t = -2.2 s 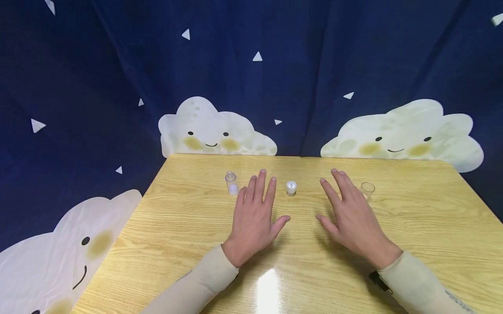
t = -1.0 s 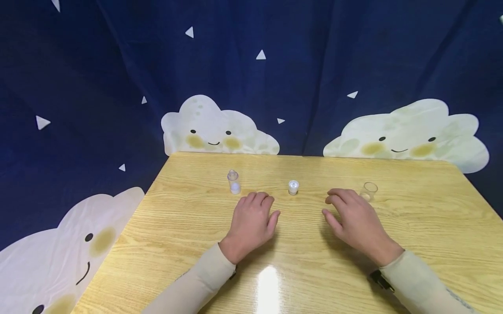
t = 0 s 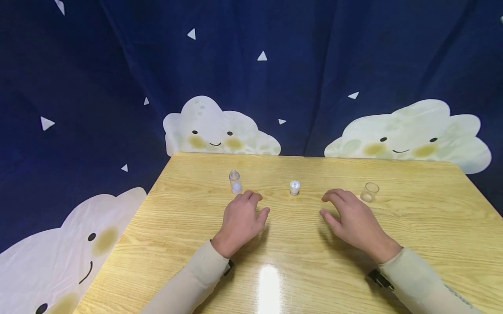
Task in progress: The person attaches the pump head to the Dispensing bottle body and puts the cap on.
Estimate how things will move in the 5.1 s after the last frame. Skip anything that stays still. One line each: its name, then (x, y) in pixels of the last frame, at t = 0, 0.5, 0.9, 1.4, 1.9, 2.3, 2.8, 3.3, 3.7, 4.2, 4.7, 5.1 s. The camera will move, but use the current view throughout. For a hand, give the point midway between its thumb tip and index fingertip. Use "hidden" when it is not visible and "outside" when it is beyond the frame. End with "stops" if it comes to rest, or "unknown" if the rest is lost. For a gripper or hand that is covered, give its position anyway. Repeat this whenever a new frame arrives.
left hand: (266, 204) (257, 199) (247, 195) (232, 187) (231, 184) (234, 184) (236, 187) (240, 187) (240, 189) (239, 189) (236, 188) (233, 181)

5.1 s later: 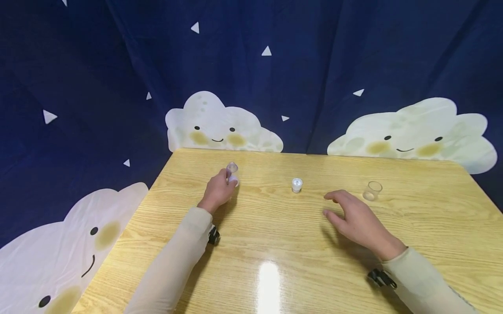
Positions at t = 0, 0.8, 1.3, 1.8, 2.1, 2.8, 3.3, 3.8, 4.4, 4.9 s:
clear dispensing bottle body: (233, 173) (238, 172) (242, 174) (247, 179) (253, 183) (268, 187) stops
left hand: (236, 178) (240, 175) (244, 178) (247, 183) (253, 186) (268, 191) stops
right hand: (326, 204) (322, 196) (324, 196) (326, 196) (326, 196) (327, 197) (325, 194) (317, 188) (309, 179) (305, 179)

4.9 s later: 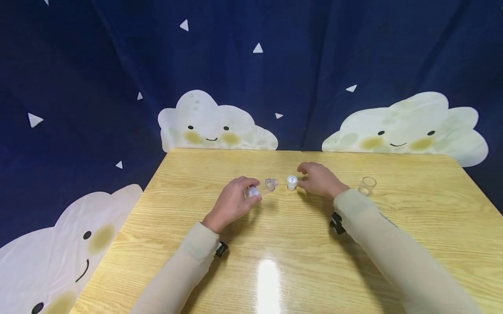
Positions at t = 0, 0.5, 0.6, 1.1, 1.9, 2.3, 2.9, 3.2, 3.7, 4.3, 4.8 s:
white pump head: (292, 182) (292, 181) (292, 181) (294, 181) (296, 181) (296, 179) (304, 180) (310, 184) (312, 183) (316, 188) (317, 187)
right hand: (299, 177) (295, 179) (295, 179) (296, 182) (298, 183) (298, 181) (305, 182) (310, 186) stops

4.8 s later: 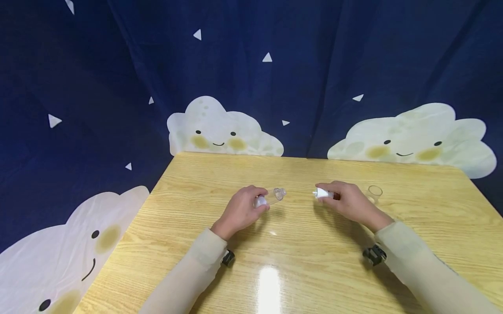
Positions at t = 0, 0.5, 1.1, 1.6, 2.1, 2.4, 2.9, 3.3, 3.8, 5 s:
clear dispensing bottle body: (271, 197) (271, 198) (272, 198) (273, 198) (276, 198) (279, 198) (281, 199) (283, 199) (286, 200) (287, 203)
white pump head: (323, 193) (324, 192) (323, 192) (316, 193) (317, 194) (318, 194) (317, 194) (315, 194) (312, 196) (307, 199)
left hand: (271, 201) (271, 201) (272, 201) (272, 201) (275, 201) (277, 200) (280, 201) (281, 201) (284, 202) (287, 205)
right hand: (320, 192) (324, 190) (324, 194) (320, 194) (320, 194) (321, 195) (321, 196) (318, 196) (315, 197) (310, 199)

